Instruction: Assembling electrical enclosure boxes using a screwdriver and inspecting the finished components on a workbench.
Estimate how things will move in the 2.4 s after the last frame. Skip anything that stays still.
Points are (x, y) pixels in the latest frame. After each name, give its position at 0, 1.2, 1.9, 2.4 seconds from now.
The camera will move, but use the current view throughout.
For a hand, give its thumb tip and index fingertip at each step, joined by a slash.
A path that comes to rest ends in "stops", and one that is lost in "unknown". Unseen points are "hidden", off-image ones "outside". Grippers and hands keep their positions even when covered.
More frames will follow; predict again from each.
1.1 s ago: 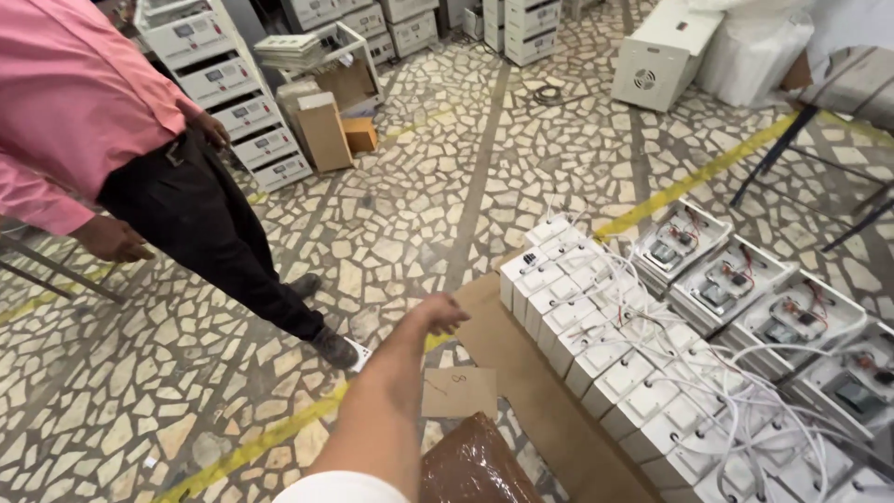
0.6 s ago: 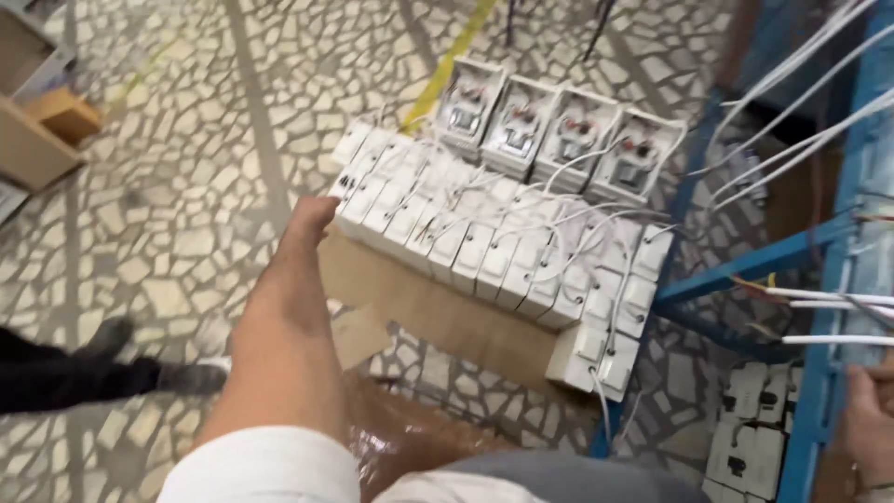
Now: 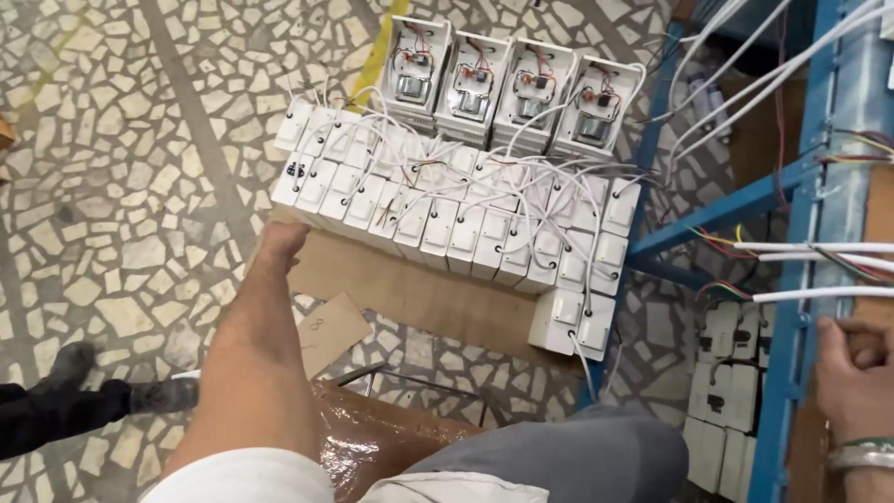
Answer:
left hand: (308, 228)/(298, 231) (303, 219)/(294, 231) (376, 256)/(363, 261) (351, 249)/(343, 259)
right hand: (833, 322)/(844, 334) (843, 330)/(843, 343) (828, 289)/(846, 294) (844, 293)/(851, 301)

